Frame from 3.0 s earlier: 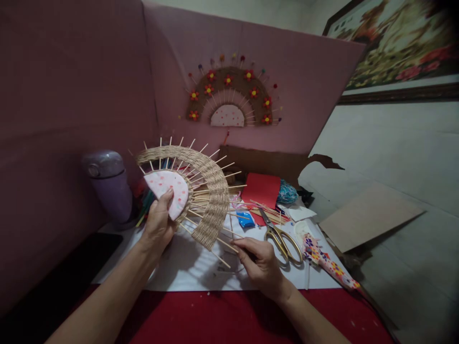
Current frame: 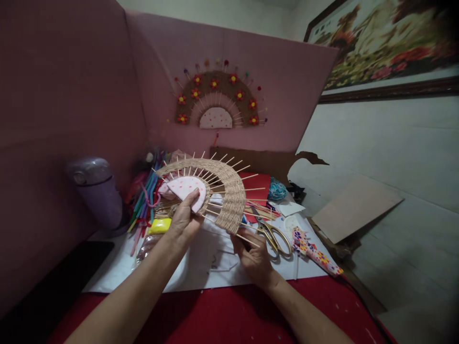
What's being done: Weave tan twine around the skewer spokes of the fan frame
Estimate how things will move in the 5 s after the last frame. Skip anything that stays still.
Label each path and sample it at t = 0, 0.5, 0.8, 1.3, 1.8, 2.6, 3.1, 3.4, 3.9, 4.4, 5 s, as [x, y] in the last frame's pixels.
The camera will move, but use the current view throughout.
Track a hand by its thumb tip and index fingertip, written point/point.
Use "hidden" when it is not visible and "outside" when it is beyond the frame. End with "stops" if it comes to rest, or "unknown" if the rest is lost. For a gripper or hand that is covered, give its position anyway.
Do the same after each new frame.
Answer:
woven fan frame with skewer spokes: [205, 187] [206, 186] [193, 180] [186, 177] [181, 173] [179, 173] [186, 177] [197, 182] [201, 185] [200, 184] [196, 185]
tan twine strand: [232, 236] [239, 240] [232, 230] [234, 228] [235, 228] [236, 221] [239, 223] [239, 227] [239, 227] [240, 224] [244, 217]
left hand: [199, 192]/[199, 186] [207, 202]/[209, 194] [201, 197]/[203, 189] [195, 195]/[197, 188] [197, 195]/[196, 190] [190, 192]/[192, 187] [194, 195]/[195, 192] [202, 200]/[204, 199] [204, 201]/[208, 202] [202, 201]/[207, 203] [197, 199]/[199, 195]
right hand: [234, 238]/[230, 245] [239, 232]/[241, 246] [234, 234]/[229, 238] [234, 237]/[230, 239] [238, 235]/[236, 240] [244, 225]/[245, 227] [245, 223]/[246, 224] [242, 227]/[242, 229] [241, 227]/[242, 229] [243, 225]/[243, 227] [247, 220]/[248, 222]

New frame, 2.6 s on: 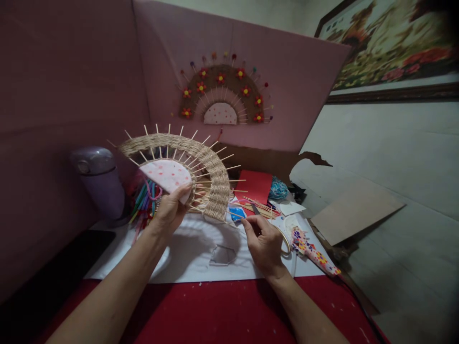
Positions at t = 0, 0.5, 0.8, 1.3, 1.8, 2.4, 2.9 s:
woven fan frame with skewer spokes: [181, 166] [189, 171] [199, 177] [203, 180] [202, 179] [199, 180] [204, 185]
tan twine strand: [237, 217] [239, 219] [239, 223] [239, 223] [241, 220] [244, 214] [247, 211]
left hand: [193, 186]/[194, 182] [196, 189]/[197, 186] [203, 195]/[206, 194] [206, 196]/[210, 197] [204, 196]/[208, 198] [199, 193]/[201, 189] [200, 195]/[204, 196]
right hand: [245, 221]/[245, 224] [245, 220]/[246, 221] [242, 223]/[242, 225] [242, 223]/[243, 225] [243, 222]/[243, 223] [248, 217]/[248, 219] [252, 213]/[251, 216]

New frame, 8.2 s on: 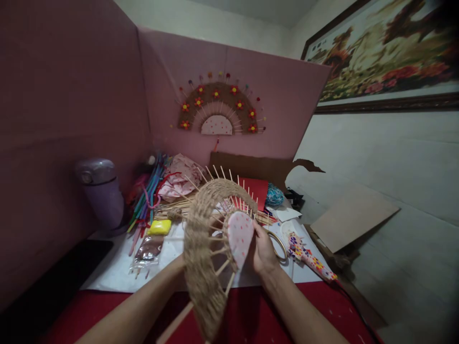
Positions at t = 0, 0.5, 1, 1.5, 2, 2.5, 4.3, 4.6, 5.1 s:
woven fan frame with skewer spokes: [222, 237] [239, 256] [238, 255] [229, 259] [228, 260] [229, 260] [231, 254] [233, 253] [236, 251]
tan twine strand: hidden hidden hidden [197, 204] [197, 206] [197, 206] [197, 205] [192, 202] [182, 226]
right hand: [250, 220]/[242, 220] [250, 217]/[248, 223] [249, 218]/[247, 225] [243, 222]/[242, 231] [241, 223]/[242, 231] [242, 222]/[243, 231] [246, 218]/[248, 225] [247, 217]/[250, 224] [251, 216]/[252, 221]

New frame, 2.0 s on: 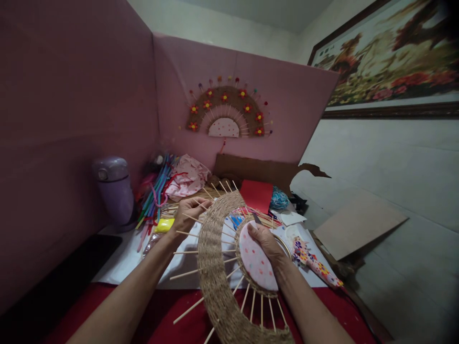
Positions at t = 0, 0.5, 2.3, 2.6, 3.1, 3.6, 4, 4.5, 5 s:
woven fan frame with skewer spokes: [234, 260] [234, 260] [236, 254] [238, 253] [241, 252] stops
tan twine strand: [205, 205] [205, 206] [205, 205] [200, 201] [191, 225] [192, 226] [189, 225] [209, 208] [208, 211]
left hand: [213, 203]/[212, 205] [214, 205]/[211, 206] [208, 205]/[208, 206] [204, 198]/[204, 210] [194, 188]/[204, 209] [198, 191]/[208, 211] [207, 201]/[210, 212] [212, 207]/[212, 212] [208, 208]/[209, 212]
right hand: [247, 224]/[247, 232] [248, 223]/[248, 232] [252, 219]/[254, 226] [254, 218]/[255, 226] [257, 217]/[258, 223] stops

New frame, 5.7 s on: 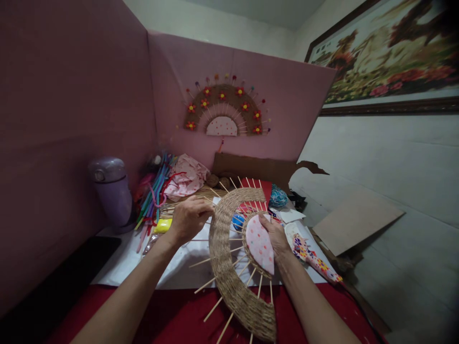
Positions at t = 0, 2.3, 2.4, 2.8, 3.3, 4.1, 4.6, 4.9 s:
tan twine strand: [213, 211] [199, 228] [199, 228] [199, 229] [215, 214] stops
left hand: [211, 211]/[212, 216] [217, 214]/[219, 211] [216, 214]/[219, 212] [207, 202]/[216, 210] [217, 215]/[217, 216] stops

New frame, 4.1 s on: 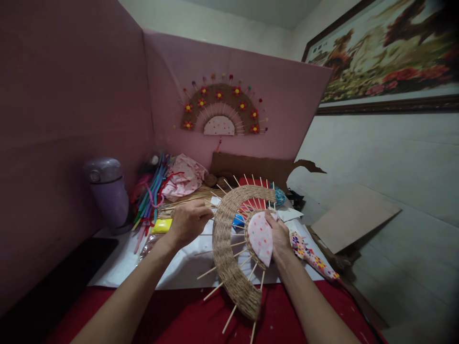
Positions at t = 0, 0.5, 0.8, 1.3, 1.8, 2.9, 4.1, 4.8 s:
left hand: [211, 213]/[210, 219] [212, 214]/[208, 218] [213, 215]/[207, 220] [212, 214]/[208, 219] [213, 217]/[209, 223] [213, 217]/[209, 223] [212, 214]/[207, 220] [207, 197]/[218, 215]

